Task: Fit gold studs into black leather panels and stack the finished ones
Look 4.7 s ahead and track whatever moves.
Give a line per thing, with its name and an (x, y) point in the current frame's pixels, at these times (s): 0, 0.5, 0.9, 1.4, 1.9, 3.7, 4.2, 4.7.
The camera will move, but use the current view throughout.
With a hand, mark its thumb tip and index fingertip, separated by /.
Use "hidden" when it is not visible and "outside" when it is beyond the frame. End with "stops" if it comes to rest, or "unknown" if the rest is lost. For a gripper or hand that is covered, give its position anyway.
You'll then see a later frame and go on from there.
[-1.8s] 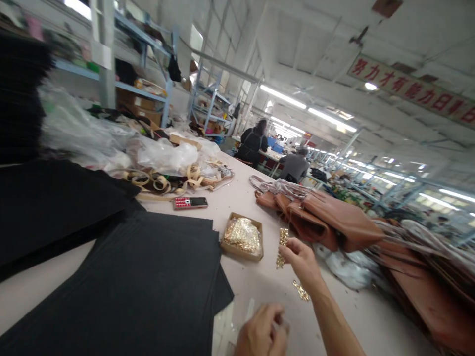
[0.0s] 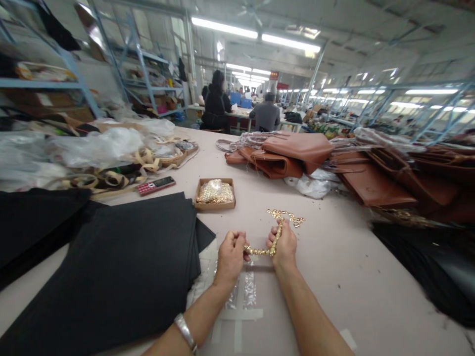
long strip of gold studs: (270, 249) (289, 243) (299, 230) (299, 227) (275, 220) hidden hidden outside
left hand: (245, 231)/(247, 236) (284, 262)/(284, 264) (291, 248)/(289, 257) (273, 214)/(269, 214) (274, 209)/(274, 209) outside unknown
right hand: (286, 216)/(278, 221) (306, 216)/(294, 219) (311, 216)/(297, 219) (307, 214)/(298, 218) (272, 219)/(274, 209) unknown

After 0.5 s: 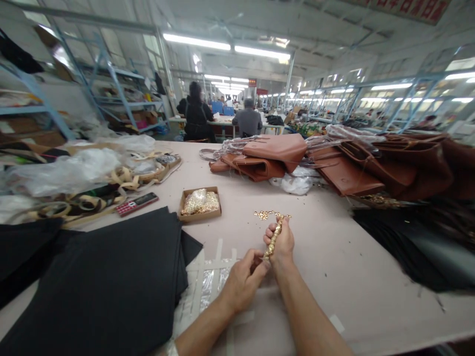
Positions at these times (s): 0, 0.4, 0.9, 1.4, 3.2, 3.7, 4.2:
long strip of gold studs: (272, 242) (281, 228) (282, 225) (259, 222) hidden hidden outside
left hand: (268, 261)/(269, 263) (274, 246)/(273, 255) (257, 216)/(254, 217) (256, 211)/(257, 211) outside unknown
right hand: (286, 213)/(277, 218) (290, 213)/(279, 218) (287, 212)/(280, 217) (255, 222)/(257, 212) unknown

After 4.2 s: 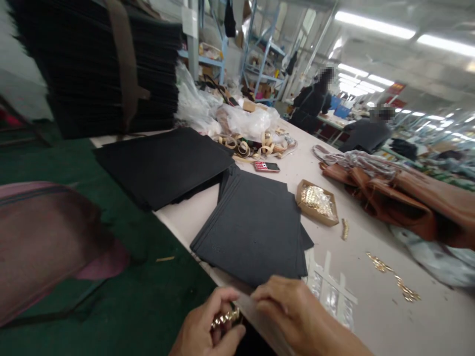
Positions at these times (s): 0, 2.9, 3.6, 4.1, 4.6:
long strip of gold studs: (225, 318) hidden outside outside outside
black leather panel: (252, 227) hidden (346, 323) (357, 338) (353, 335)
right hand: (260, 296)/(252, 300) (420, 298)/(404, 289) (403, 282)/(404, 283) (406, 293)/(398, 283) (365, 348)/(363, 346)

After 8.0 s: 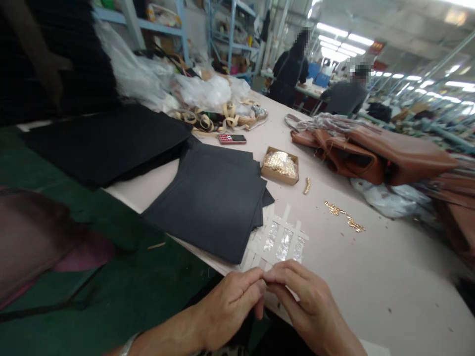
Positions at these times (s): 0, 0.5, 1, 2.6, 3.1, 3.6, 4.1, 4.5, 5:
long strip of gold studs: (231, 274) (174, 267) hidden (295, 292) (296, 297) (296, 301) (297, 305) stops
black leather panel: (208, 203) (208, 203) (205, 245) (304, 262) (304, 263) (304, 264) (304, 266) (302, 264) (300, 263)
left hand: (270, 280)/(268, 310) (193, 257)/(199, 261) (183, 263)/(192, 253) (273, 294)/(305, 269) unknown
right hand: (274, 286)/(261, 282) (232, 204)/(229, 205) (219, 246)/(215, 250) unknown

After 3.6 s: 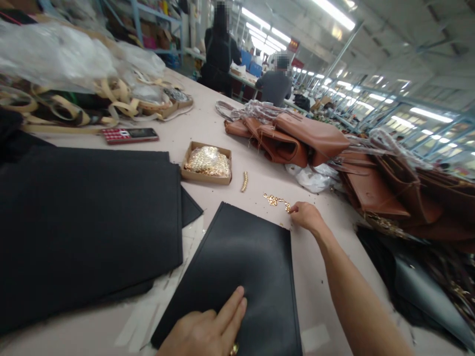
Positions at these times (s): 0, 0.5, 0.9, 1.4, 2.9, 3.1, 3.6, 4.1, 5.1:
long strip of gold studs: (236, 347) (237, 352) outside outside hidden outside outside outside outside
black leather panel: (242, 291) (242, 292) (240, 291) (238, 290) (339, 279) (344, 287) stops
right hand: (296, 216)/(290, 213) (267, 262)/(266, 259) (245, 297)/(240, 301) (248, 298)/(247, 297) (386, 307)/(388, 300) (361, 311)/(363, 296) outside outside outside

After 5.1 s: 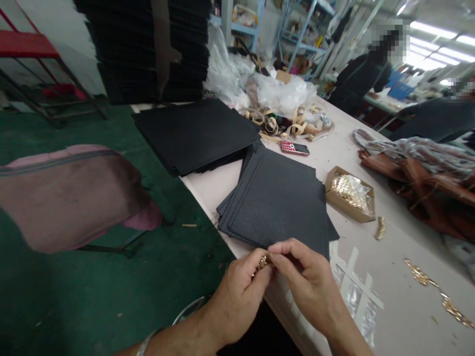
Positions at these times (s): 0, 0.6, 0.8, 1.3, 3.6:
long strip of gold studs: (263, 262) (231, 291) (230, 293) (240, 282) hidden
black leather panel: (281, 203) (271, 249) (277, 258) (280, 257) (354, 323)
left hand: (273, 266)/(277, 278) (262, 283)/(247, 302) (261, 291)/(229, 318) (275, 286)/(253, 302) outside/(355, 351)
right hand: (278, 254)/(270, 258) (302, 259)/(295, 263) (295, 285)/(290, 283) (281, 259)/(278, 260) (462, 315)/(447, 307)

